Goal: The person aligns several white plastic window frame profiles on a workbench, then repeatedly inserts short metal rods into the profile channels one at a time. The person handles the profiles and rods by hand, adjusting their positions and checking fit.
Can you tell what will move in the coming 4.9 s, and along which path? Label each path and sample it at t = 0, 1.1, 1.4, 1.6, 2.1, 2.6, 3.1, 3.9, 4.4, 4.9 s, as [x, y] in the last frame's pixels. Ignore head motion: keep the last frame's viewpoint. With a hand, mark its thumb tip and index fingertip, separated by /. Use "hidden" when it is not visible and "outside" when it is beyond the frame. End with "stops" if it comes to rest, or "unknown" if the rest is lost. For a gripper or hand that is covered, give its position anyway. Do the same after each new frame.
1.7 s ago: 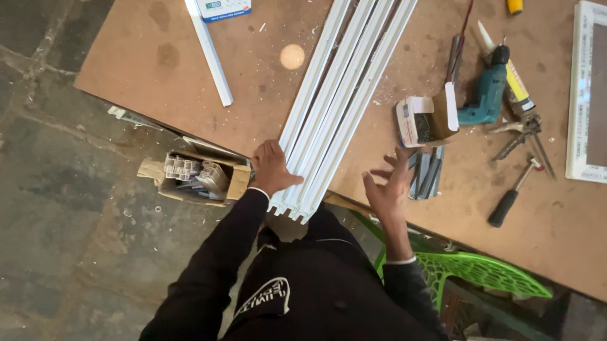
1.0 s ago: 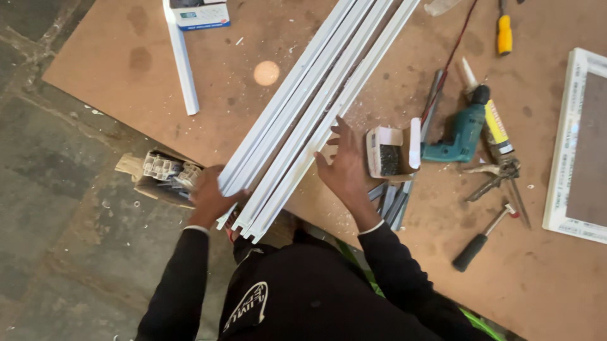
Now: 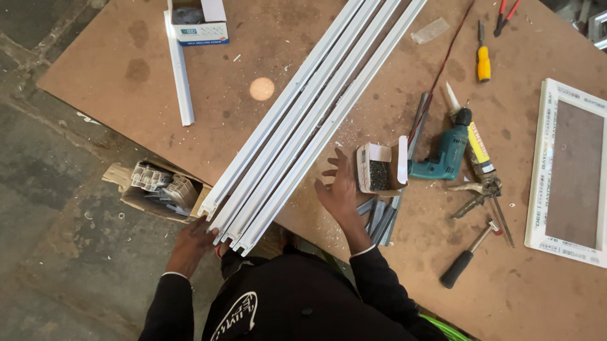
pair of white plastic profiles: [292, 104] [297, 94] [299, 96] [301, 97] [298, 101] [296, 106] [299, 92] [306, 70] [294, 104] [294, 120]
left hand: [216, 230]/[207, 219] [253, 197]/[228, 163] [246, 197]/[228, 165] [244, 199]/[228, 166] [232, 199]/[215, 168] [205, 208]/[188, 186] [116, 145]/[37, 104] [252, 126]/[215, 91] [255, 203]/[215, 173] [239, 229]/[214, 204]
right hand: [319, 182]/[338, 150] [277, 173]/[286, 140] [266, 165]/[256, 131] [273, 165]/[252, 135] [278, 149]/[254, 124] [270, 153]/[239, 134] unknown

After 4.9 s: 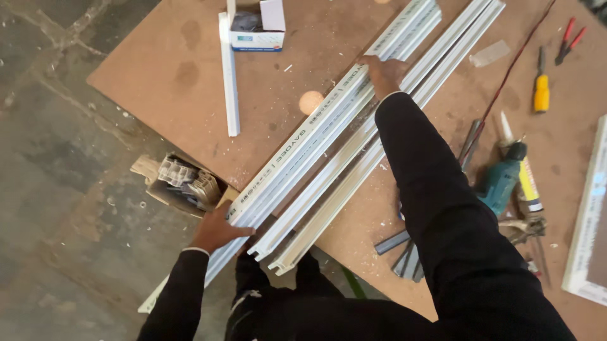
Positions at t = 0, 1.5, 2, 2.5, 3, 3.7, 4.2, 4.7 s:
pair of white plastic profiles: [322, 130] [346, 127] [348, 120] [330, 125] stops
pair of white plastic profiles: [372, 140] [372, 140] [372, 140] [364, 149] [347, 151] [360, 163] [328, 175] [462, 77]
left hand: [251, 235]/[230, 204] [299, 216]/[282, 187] [315, 179]/[306, 152] [351, 232]/[326, 186] [312, 233]/[308, 217] [291, 280]/[281, 262] [220, 320]/[210, 315] [281, 292]/[250, 271]
right hand: [360, 61]/[372, 70] [347, 127]/[340, 107] [366, 117]/[352, 82] [419, 138]/[410, 100] [386, 136]/[371, 114] [365, 194]/[349, 166] [351, 184]/[338, 166] [414, 122]/[437, 74]

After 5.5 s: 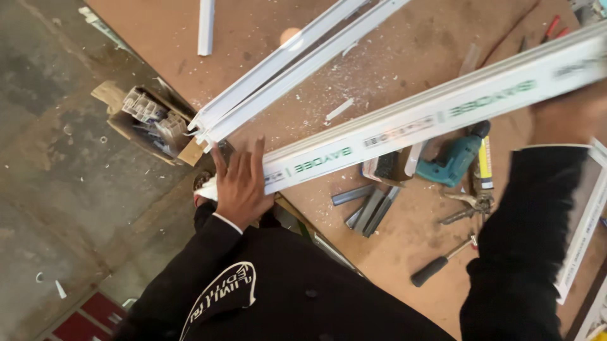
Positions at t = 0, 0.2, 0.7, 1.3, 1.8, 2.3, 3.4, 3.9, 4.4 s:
pair of white plastic profiles: [299, 59] [299, 59] [299, 59] [299, 59] [299, 59] [299, 59] [318, 92] [349, 125] [349, 125]
pair of white plastic profiles: [417, 123] [417, 100] [349, 91] [331, 91] [322, 100] [323, 98] [346, 132] stops
left hand: [268, 187]/[258, 140] [266, 188]/[261, 152] [261, 188]/[249, 152] [265, 164]/[258, 120] [264, 164]/[250, 139] [253, 163]/[241, 137] [280, 155]/[270, 132] [277, 161]/[276, 147] [264, 148]/[259, 138]

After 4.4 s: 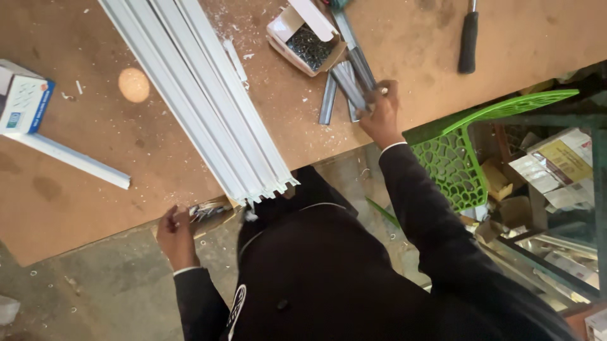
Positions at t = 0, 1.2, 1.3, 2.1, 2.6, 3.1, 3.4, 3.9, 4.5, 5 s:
short grey metal rod: [350, 88] [369, 189] [370, 194] [359, 197] [348, 214] [326, 200] [322, 195] [324, 196] [323, 200] [322, 201]
left hand: [183, 207]/[177, 202] [199, 211]/[190, 200] [210, 208]/[200, 197] [258, 151]/[248, 138] [303, 148]/[297, 129] [300, 149]/[298, 129] [305, 150]/[301, 131] [308, 147]/[306, 127] [307, 148]/[299, 140] [306, 145]/[302, 129]
right hand: [359, 110]/[367, 97] [375, 240]/[371, 226] [373, 248]/[371, 233] [371, 265]/[374, 253] [362, 255]/[357, 246] [339, 235]/[335, 228] [337, 231]/[332, 223] [337, 231]/[333, 223] [335, 236]/[331, 227] [335, 235]/[331, 229]

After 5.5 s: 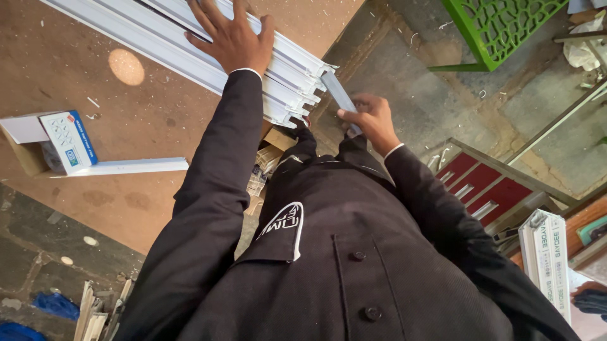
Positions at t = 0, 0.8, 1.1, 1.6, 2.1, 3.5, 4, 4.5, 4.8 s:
short grey metal rod: [342, 100] [333, 79] [328, 78] [322, 74] [320, 66] [306, 71] [312, 73] [311, 70] [316, 65]
left hand: [265, 16]/outside [256, 16]/outside [253, 19]/outside [251, 18]/outside [253, 17]/[230, 1] [93, 97]/[78, 51] [83, 88]/[72, 15] [183, 32]/outside [250, 11]/outside
right hand: [342, 114]/[345, 109] [338, 88]/[347, 91] [336, 87]/[347, 90] [330, 83]/[345, 84] [315, 66]/[336, 50] [337, 79]/[340, 73] [337, 80]/[339, 74] [337, 79]/[342, 75] [341, 76]/[346, 77]

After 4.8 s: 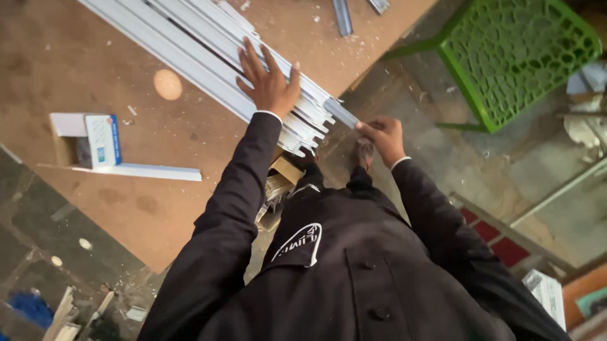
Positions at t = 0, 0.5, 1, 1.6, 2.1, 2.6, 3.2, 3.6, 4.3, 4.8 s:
short grey metal rod: [342, 114] [341, 114] [337, 114] [332, 113] [331, 112] [330, 111] [316, 107] [316, 107] [316, 107] hidden
short grey metal rod: [342, 15] [342, 15] [342, 15] [342, 15] [342, 15] [342, 15] [342, 15] [330, 9] [326, 41] [298, 125]
left hand: [297, 65]/[260, 40] [291, 62]/[258, 38] [295, 72]/[266, 44] [296, 73]/[271, 47] [294, 75]/[274, 58] [296, 73]/[277, 54] [285, 73]/[257, 55] [278, 74]/[252, 57] [295, 84]/[267, 65] [311, 98]/[321, 87]
right hand: [359, 127]/[362, 129] [358, 128]/[360, 132] [343, 122]/[352, 127] [338, 119]/[348, 124] [333, 118]/[340, 122] [332, 118]/[343, 121] [383, 50]/[393, 46] [339, 35]/[349, 20] [353, 69]/[348, 68] [341, 128]/[334, 127]

